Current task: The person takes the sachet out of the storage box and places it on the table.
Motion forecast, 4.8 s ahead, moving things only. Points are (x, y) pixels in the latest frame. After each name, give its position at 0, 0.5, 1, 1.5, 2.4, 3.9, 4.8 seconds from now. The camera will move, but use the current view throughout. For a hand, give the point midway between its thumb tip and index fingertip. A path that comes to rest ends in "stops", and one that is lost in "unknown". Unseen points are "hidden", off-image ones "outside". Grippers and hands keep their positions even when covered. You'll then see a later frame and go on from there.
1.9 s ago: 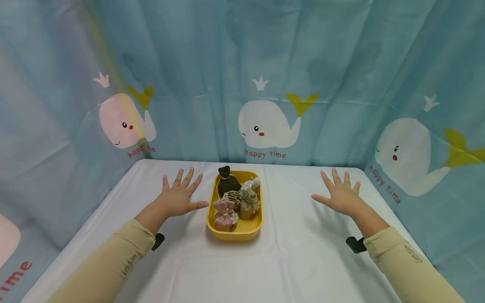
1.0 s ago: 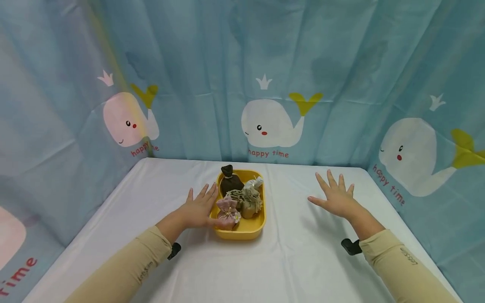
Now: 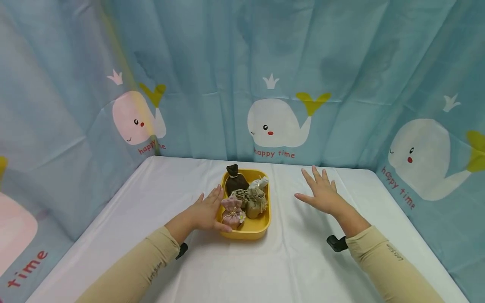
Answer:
beige drawstring sachet: (255, 204) (255, 204) (255, 204) (255, 204) (255, 203) (287, 185) (298, 193)
right hand: (296, 183) (285, 178) (271, 180) (260, 189) (257, 197) (292, 174) (303, 184)

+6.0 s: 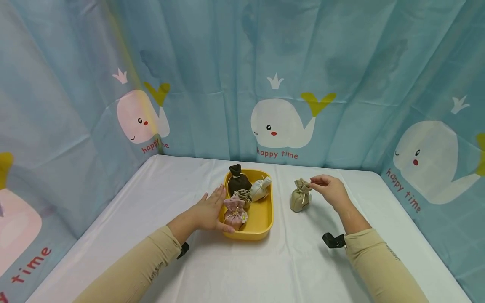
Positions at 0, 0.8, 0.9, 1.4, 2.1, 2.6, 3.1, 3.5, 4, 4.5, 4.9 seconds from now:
pink drawstring sachet: (236, 213) (236, 213) (236, 213) (236, 213) (236, 213) (235, 214) (235, 213) (239, 214) (243, 210) (247, 209) (253, 205)
right hand: (307, 183) (279, 178) (273, 180) (250, 189) (238, 201) (235, 207) (235, 207) (237, 206) (242, 201) (248, 195) (254, 190)

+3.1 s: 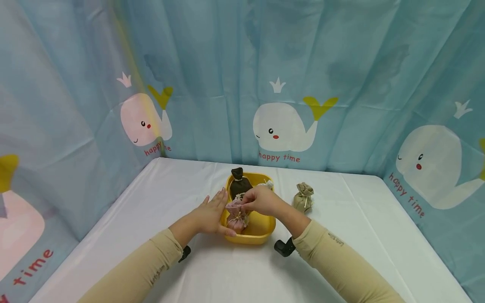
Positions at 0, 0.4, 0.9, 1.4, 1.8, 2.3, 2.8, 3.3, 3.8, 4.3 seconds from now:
pink drawstring sachet: (237, 216) (241, 217) (245, 213) (249, 212) (255, 208) (262, 198) (270, 195) (284, 189) (304, 184) (319, 182)
right hand: (237, 210) (239, 209) (244, 204) (250, 198) (256, 193) (265, 183) (273, 179) (289, 172) (311, 166) (328, 165)

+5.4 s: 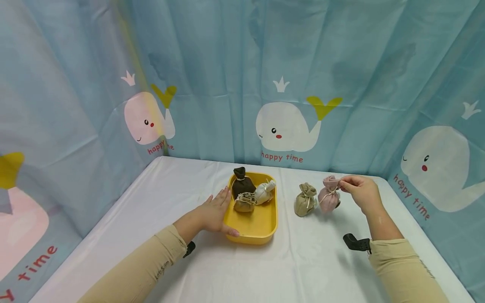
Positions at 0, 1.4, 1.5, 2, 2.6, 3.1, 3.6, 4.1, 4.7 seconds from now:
right hand: (338, 182) (332, 191) (332, 190) (331, 185) (317, 175) (291, 174) (273, 177) (268, 182) (267, 186)

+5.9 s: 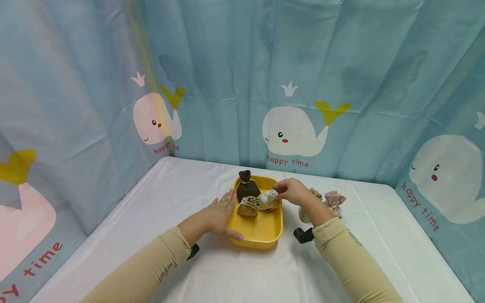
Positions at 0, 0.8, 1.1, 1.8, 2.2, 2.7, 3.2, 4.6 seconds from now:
white drawstring sachet: (269, 199) (270, 199) (269, 200) (269, 196) (271, 191) (277, 185) (291, 187) (311, 217)
right hand: (270, 194) (273, 198) (273, 195) (273, 187) (275, 181) (282, 175) (297, 178) (317, 209)

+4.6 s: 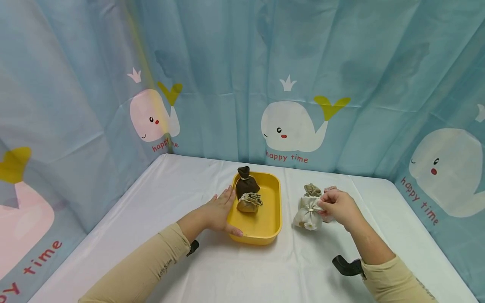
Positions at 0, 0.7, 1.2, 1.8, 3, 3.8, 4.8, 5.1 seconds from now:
beige drawstring sachet: (249, 203) (249, 203) (249, 203) (249, 203) (249, 203) (249, 203) (257, 206) (262, 203)
right hand: (316, 205) (317, 205) (315, 192) (297, 181) (255, 195) (252, 198) (258, 193) (264, 189)

